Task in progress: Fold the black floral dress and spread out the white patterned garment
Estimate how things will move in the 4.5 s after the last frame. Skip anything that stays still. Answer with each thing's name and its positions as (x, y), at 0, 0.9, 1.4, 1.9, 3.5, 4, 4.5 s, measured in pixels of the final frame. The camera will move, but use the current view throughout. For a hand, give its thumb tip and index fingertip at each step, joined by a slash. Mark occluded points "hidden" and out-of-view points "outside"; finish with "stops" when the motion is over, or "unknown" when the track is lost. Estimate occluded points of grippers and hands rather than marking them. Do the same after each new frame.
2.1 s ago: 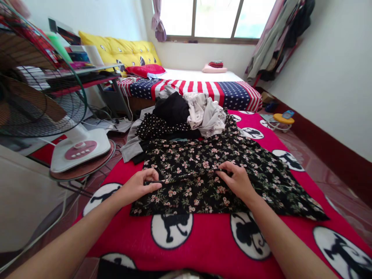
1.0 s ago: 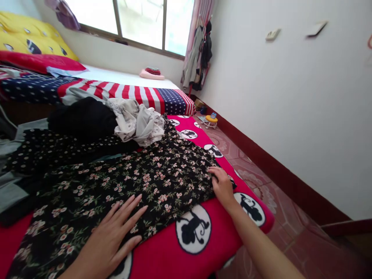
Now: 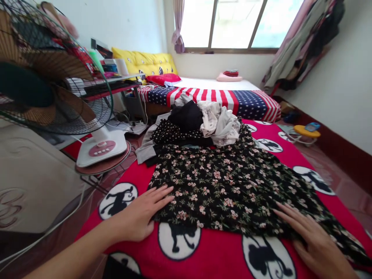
black floral dress: (230, 184) (223, 185) (210, 173) (215, 181) (224, 186) (226, 197) (221, 196)
left hand: (148, 220)/(177, 199) (219, 174)/(221, 164) (219, 175)/(222, 163) (219, 174)/(222, 162) (173, 140)/(177, 139) (168, 166)/(175, 166) (185, 179)/(185, 178)
right hand: (296, 235)/(276, 212) (264, 156)/(262, 157) (249, 120)/(248, 121) (256, 119)/(258, 120) (303, 148)/(305, 149) (326, 195)/(328, 198) unknown

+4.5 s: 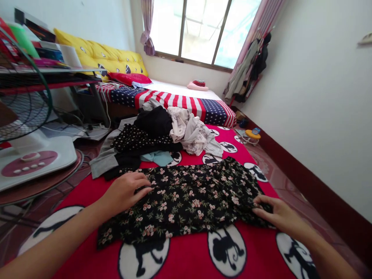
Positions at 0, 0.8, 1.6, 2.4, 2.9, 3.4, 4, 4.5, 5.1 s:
black floral dress: (189, 200) (185, 198) (185, 203) (192, 198) (194, 197) (193, 200) (182, 200) (185, 202) (176, 205)
left hand: (152, 189)/(153, 188) (185, 188)/(188, 175) (187, 189)/(190, 176) (129, 193)/(132, 186) (115, 195)/(124, 199) (152, 193)/(155, 177) (151, 194)/(158, 184) (164, 205)/(174, 195) (262, 248)/(243, 205)

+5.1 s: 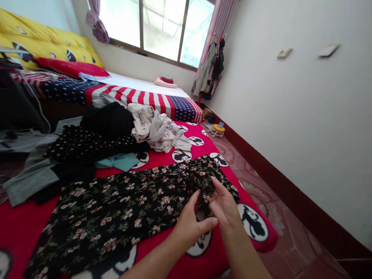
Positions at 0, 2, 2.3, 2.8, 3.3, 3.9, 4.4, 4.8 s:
black floral dress: (139, 208) (150, 204) (151, 202) (161, 198) (172, 194) (162, 198) (169, 195) (177, 189)
left hand: (218, 222)/(206, 190) (91, 196)/(91, 188) (89, 192)/(89, 180) (145, 214)/(148, 191) (109, 214)/(104, 192) (44, 211)/(48, 204) (23, 210)/(58, 200) (34, 203)/(53, 192)
right hand: (212, 178)/(211, 177) (198, 168)/(197, 165) (203, 161)/(203, 159) (204, 167)/(204, 165) (165, 190)/(165, 176) (75, 240)/(84, 207) (57, 240)/(63, 204) (128, 185)/(124, 171)

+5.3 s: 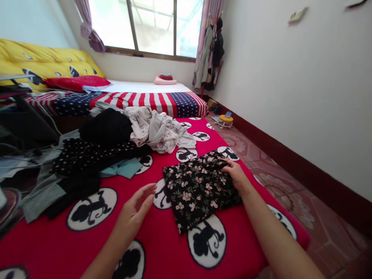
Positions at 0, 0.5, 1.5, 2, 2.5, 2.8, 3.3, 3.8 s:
black floral dress: (201, 188) (206, 185) (208, 186) (214, 182) (217, 179) (244, 164) (228, 119) (202, 135)
left hand: (154, 195)/(156, 186) (199, 194)/(194, 175) (180, 179)/(180, 169) (166, 174)/(165, 168) (167, 174)/(169, 169) (166, 175)/(171, 170) (167, 174)/(172, 171) (169, 175)/(175, 171)
right hand: (221, 169)/(217, 159) (225, 164)/(224, 161) (238, 179)/(235, 177) (170, 191)/(185, 174) (192, 176)/(189, 177) (249, 150)/(248, 148) (248, 86)/(250, 83) (211, 135)/(213, 136)

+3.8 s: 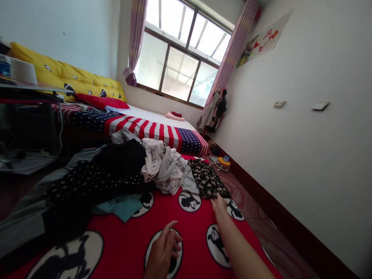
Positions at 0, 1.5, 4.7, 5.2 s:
white patterned garment: (152, 158) (152, 158) hidden (170, 235)
left hand: (174, 229)/(177, 222) (175, 250)/(176, 243) (37, 233)/(51, 218) (53, 228)/(71, 215)
right hand: (218, 185)/(220, 185) (204, 221)/(198, 218) unknown

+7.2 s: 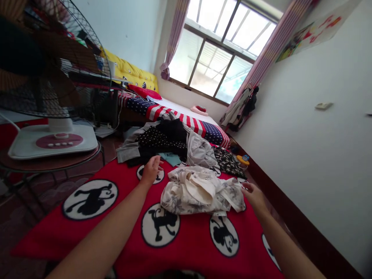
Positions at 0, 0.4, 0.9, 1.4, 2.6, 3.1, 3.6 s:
white patterned garment: (199, 192) (197, 192) (196, 193) (206, 197) (206, 141) (202, 209) (185, 205)
left hand: (159, 156)/(161, 158) (160, 157)/(162, 159) (175, 168)/(175, 172) (181, 188)/(185, 177) unknown

